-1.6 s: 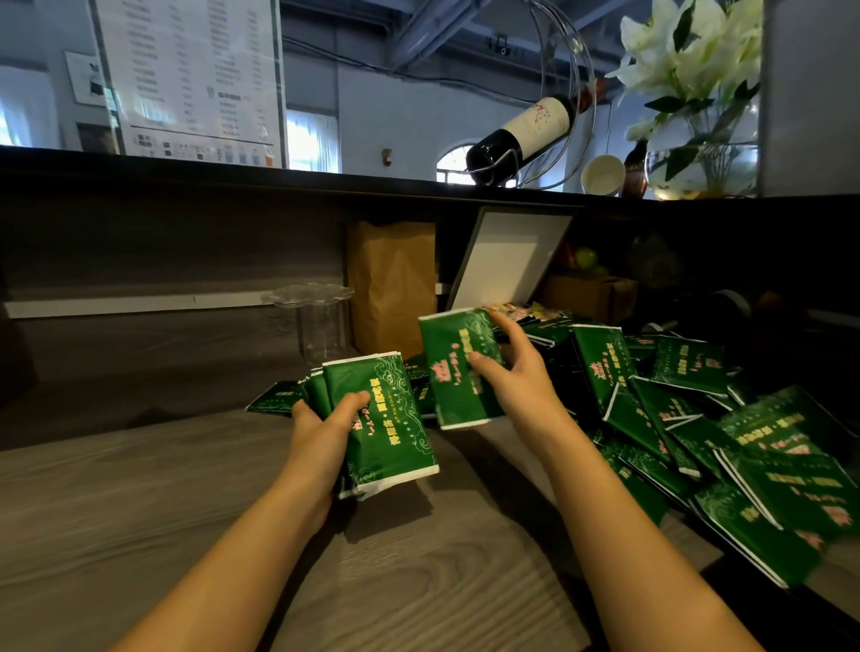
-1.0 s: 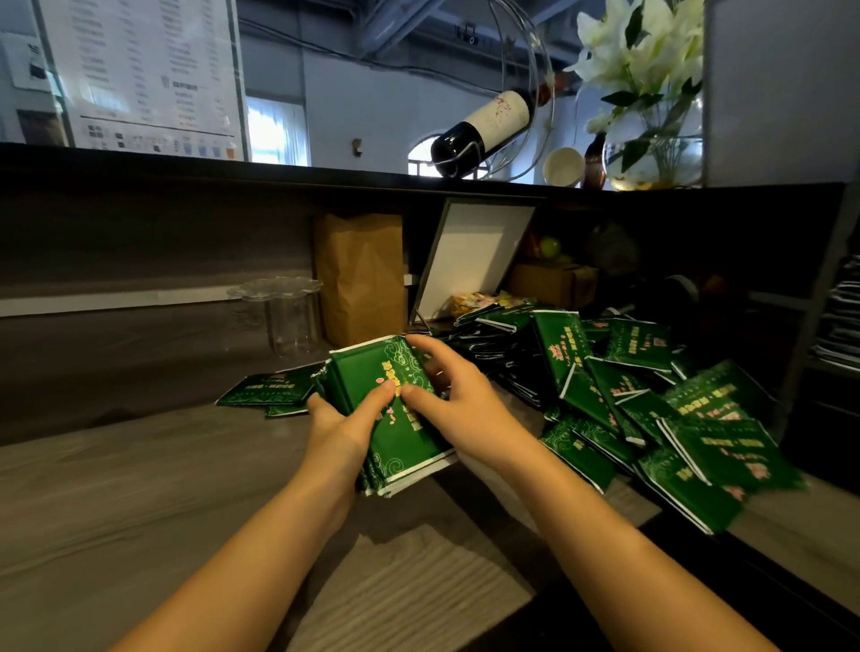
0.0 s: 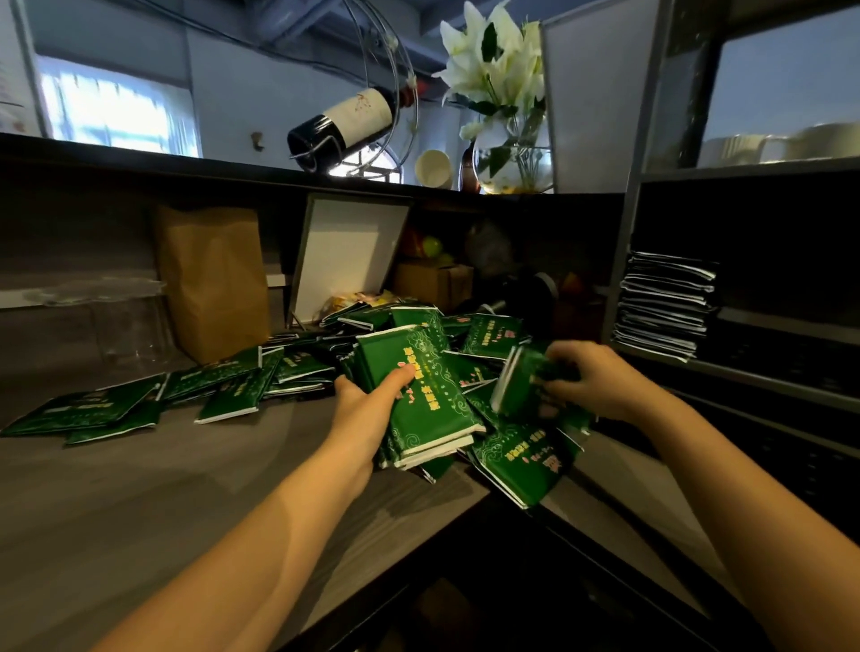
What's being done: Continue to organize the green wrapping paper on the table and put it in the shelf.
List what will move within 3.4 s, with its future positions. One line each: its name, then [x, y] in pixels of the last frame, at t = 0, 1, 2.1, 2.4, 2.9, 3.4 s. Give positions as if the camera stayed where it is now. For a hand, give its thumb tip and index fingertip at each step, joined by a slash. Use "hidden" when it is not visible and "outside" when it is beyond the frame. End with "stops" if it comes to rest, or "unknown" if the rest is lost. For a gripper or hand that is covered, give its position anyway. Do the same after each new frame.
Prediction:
stack of green packets: [417, 398] [398, 406] [359, 398] [349, 395] [349, 399] [353, 393]
green packet: [535, 390] [404, 397] [365, 391] [353, 389] [354, 394] [361, 388]
green packet: [523, 462] [509, 460] [477, 451] [476, 413] [474, 385] [463, 360]
left hand: [411, 367]/[382, 370] [388, 370]/[359, 366] [349, 358]/[293, 372] [337, 359]/[286, 373] [338, 360]/[275, 374] [350, 352]/[273, 354]
right hand: [542, 384]/[535, 370] [534, 464]/[486, 422] [473, 459]/[453, 404] [469, 405]/[471, 372] [467, 367]/[462, 358] [469, 333]/[468, 319]

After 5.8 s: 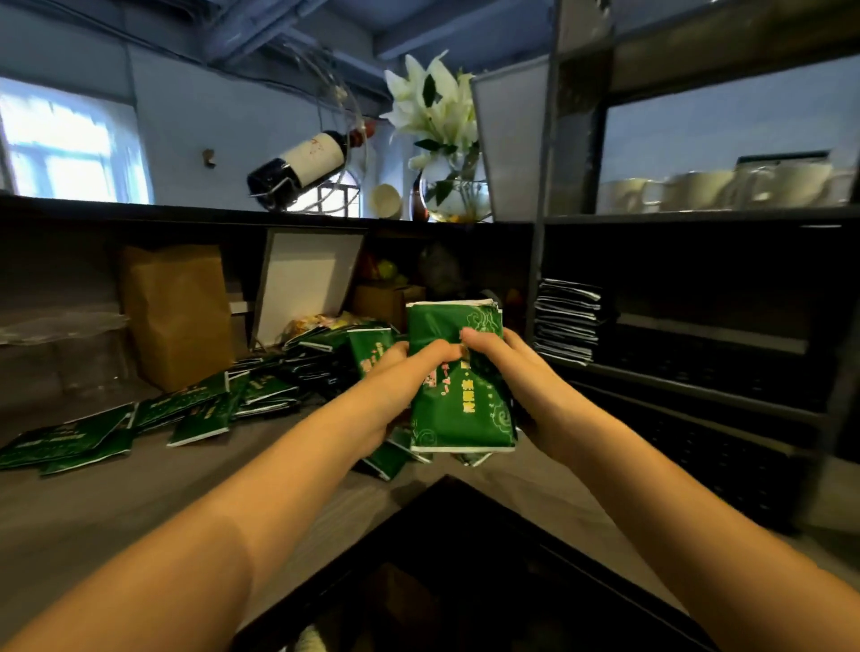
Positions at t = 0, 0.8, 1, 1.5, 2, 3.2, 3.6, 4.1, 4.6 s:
stack of green packets: [460, 379] [650, 328] [647, 332] [646, 338] [633, 338] [632, 334] [624, 337] stops
green packet: [460, 376] [649, 304] [647, 306] hidden hidden hidden hidden hidden hidden
left hand: [460, 350]/[450, 350] [642, 324]/[635, 343] [641, 318]/[630, 343] [627, 309]/[615, 342] [611, 374]/[610, 360] [614, 361]/[602, 356] [559, 357]/[545, 359] [381, 433]/[372, 415] [384, 448]/[361, 409]
right hand: [468, 339]/[479, 335] [639, 294]/[642, 322] [645, 285]/[662, 325] [634, 364]/[641, 293] [637, 359]/[637, 292] [637, 353]/[642, 282] [583, 332]/[574, 302] [435, 406]/[430, 392] [426, 425]/[425, 382]

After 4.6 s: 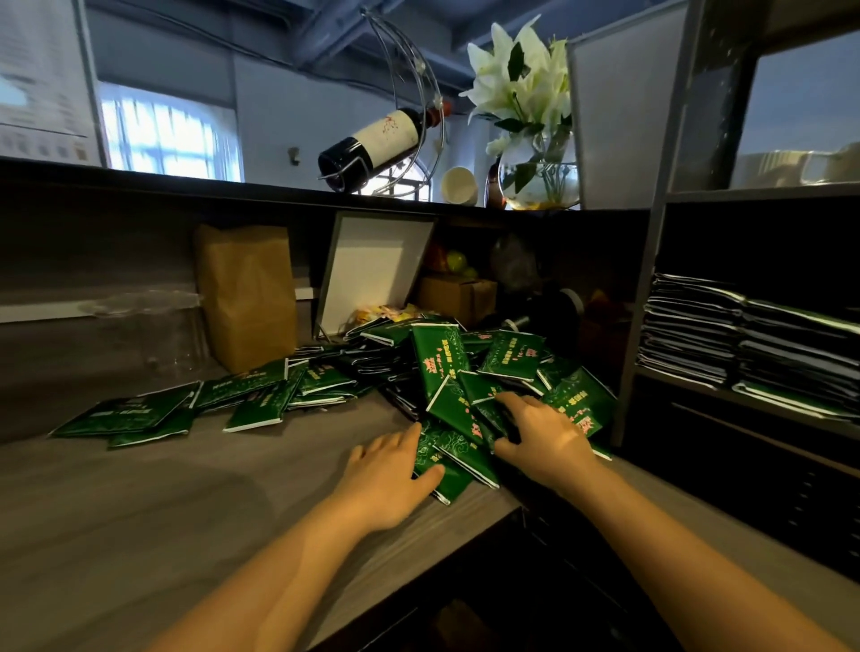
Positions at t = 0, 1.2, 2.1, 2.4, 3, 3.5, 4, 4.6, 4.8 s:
stack of green packets: hidden [399, 433] [391, 431] [370, 425] [374, 430] [372, 425] [380, 427] [381, 416] [368, 414]
green packet: [517, 430] [502, 431] [393, 428] [372, 421] [376, 425] [373, 421] [381, 422] hidden hidden
green packet: [582, 402] [582, 402] [582, 402] [564, 417] [521, 394] [481, 418] [458, 381] [383, 408] [370, 407]
left hand: [443, 464]/[419, 414] [371, 404]/[385, 396] [380, 395]/[378, 389] [355, 389]/[356, 388] [361, 393]/[362, 393] [359, 391]/[360, 390] [370, 390]/[369, 383] [377, 375]/[363, 380] [360, 377]/[354, 380]
right hand: [493, 441]/[495, 390] [496, 425]/[513, 389] [430, 408]/[427, 367] [503, 429]/[493, 383] [507, 372]/[500, 366] [472, 409]/[465, 381] [456, 365]/[453, 339] [454, 378]/[437, 352] [502, 437]/[457, 399]

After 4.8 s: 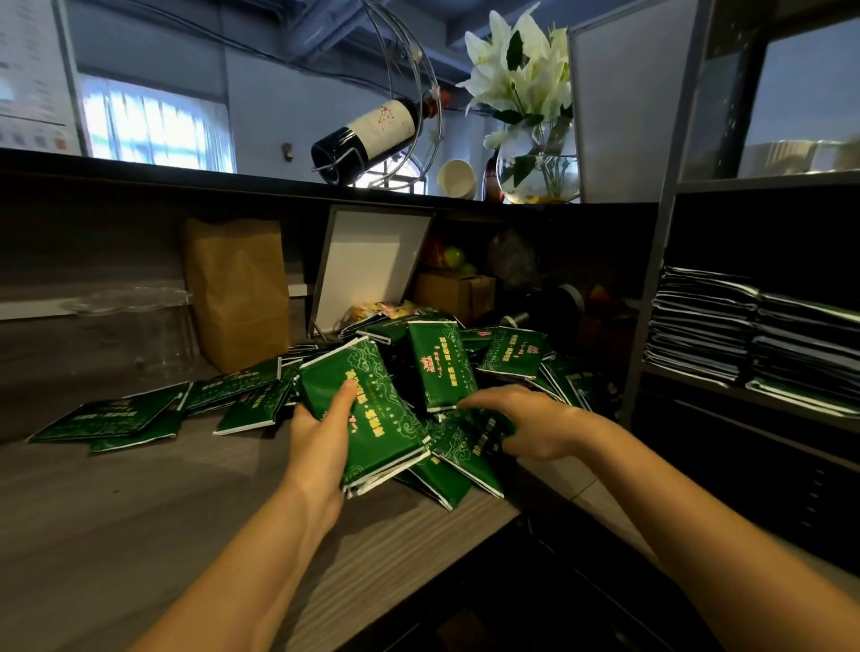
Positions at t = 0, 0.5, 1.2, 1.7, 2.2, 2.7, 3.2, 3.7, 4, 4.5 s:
stack of green packets: [365, 415] [359, 415] [389, 418] [335, 404] [326, 405] [316, 392] [363, 378] [382, 399] [401, 406] [360, 394]
green packet: [481, 433] [483, 442] [393, 417] [336, 403] [325, 407] [317, 396] [364, 381] hidden hidden hidden
green packet: [441, 480] [441, 480] [441, 480] [441, 480] [424, 444] [441, 409] [481, 376] [408, 399] [405, 405] [363, 388]
left hand: [357, 377]/[350, 380] [359, 366]/[335, 378] [357, 361]/[356, 383] [325, 369]/[307, 369] [315, 373]/[293, 367] [298, 374]/[284, 370] [352, 351]/[335, 352] [365, 349]/[364, 359] [403, 367]/[380, 362] [348, 359]/[340, 363]
right hand: [504, 438]/[457, 399] [500, 422]/[491, 396] [398, 419]/[430, 418] [456, 463]/[410, 421] [432, 433]/[427, 413] [440, 386]/[437, 374] [492, 347]/[483, 340] [415, 370]/[410, 357] [430, 367]/[434, 359] [489, 458]/[497, 405]

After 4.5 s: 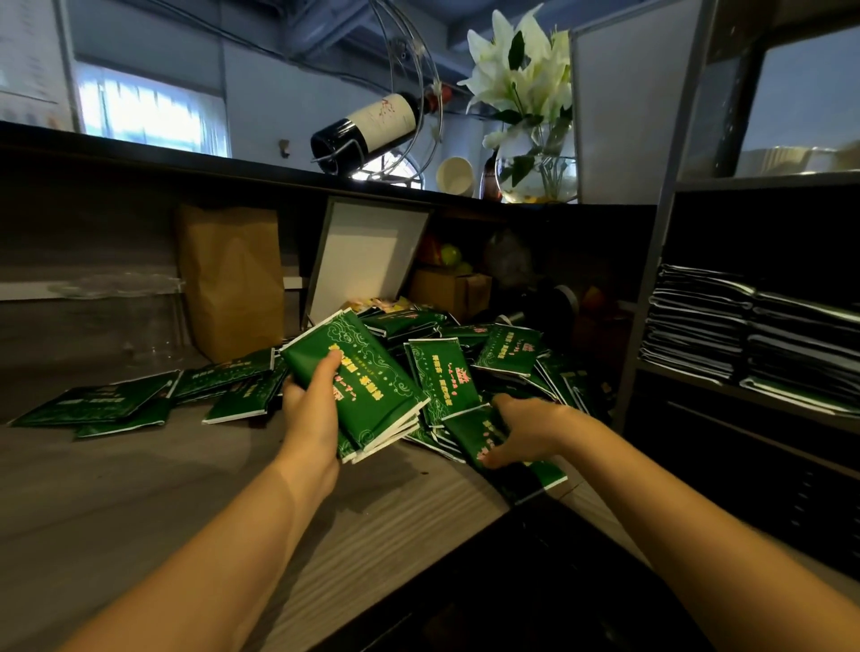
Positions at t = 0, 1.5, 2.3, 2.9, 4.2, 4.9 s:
stack of green packets: [355, 384] [325, 379] [364, 399] [367, 393] [353, 387] [332, 390]
green packet: [504, 450] [324, 370] hidden hidden hidden hidden
green packet: [443, 378] [433, 367] [366, 388] [371, 383] [362, 378] hidden
green packet: [509, 350] [509, 350] [509, 350] [502, 356] [457, 336] [387, 333]
left hand: [343, 348]/[336, 353] [313, 343]/[300, 353] [360, 358]/[339, 369] [356, 357]/[339, 362] [348, 351]/[322, 351] [346, 353]/[292, 358]
right hand: [483, 452]/[492, 401] [406, 403]/[440, 360] [385, 379]/[382, 344] [488, 347]/[513, 341] [457, 328]/[452, 304] [392, 353]/[377, 311]

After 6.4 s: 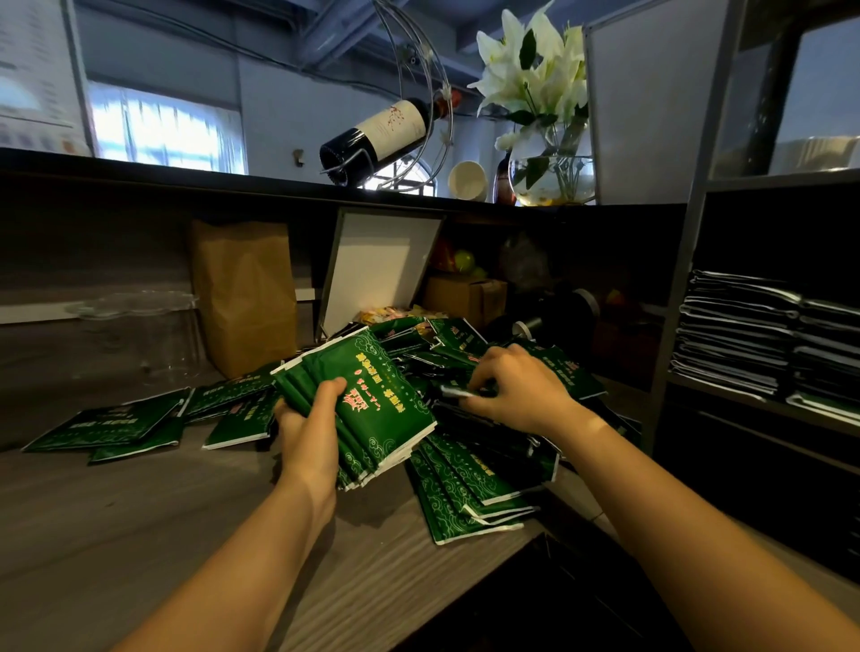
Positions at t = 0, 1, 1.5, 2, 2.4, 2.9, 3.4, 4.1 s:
stack of green packets: [357, 407] [354, 411] [376, 405] [381, 409] [379, 409] [379, 409] [370, 408] [345, 411]
green packet: [464, 383] [366, 377] [380, 387] [385, 392] [384, 392] [382, 392] [375, 388] hidden
green packet: hidden hidden [545, 410] [545, 410] [535, 398] [530, 386] [478, 349] [420, 336]
left hand: [339, 378]/[321, 377] [359, 350]/[329, 363] [370, 378]/[349, 367] [377, 383]/[354, 371] [374, 383]/[353, 370] [374, 381]/[350, 369] [370, 377]/[338, 373] [357, 374]/[271, 379]
right hand: [461, 389]/[471, 385] [377, 409]/[392, 369] [529, 365]/[536, 367] [514, 416]/[507, 373] [521, 388]/[525, 356] [525, 377]/[540, 366] [478, 347]/[468, 337] [429, 329]/[425, 317]

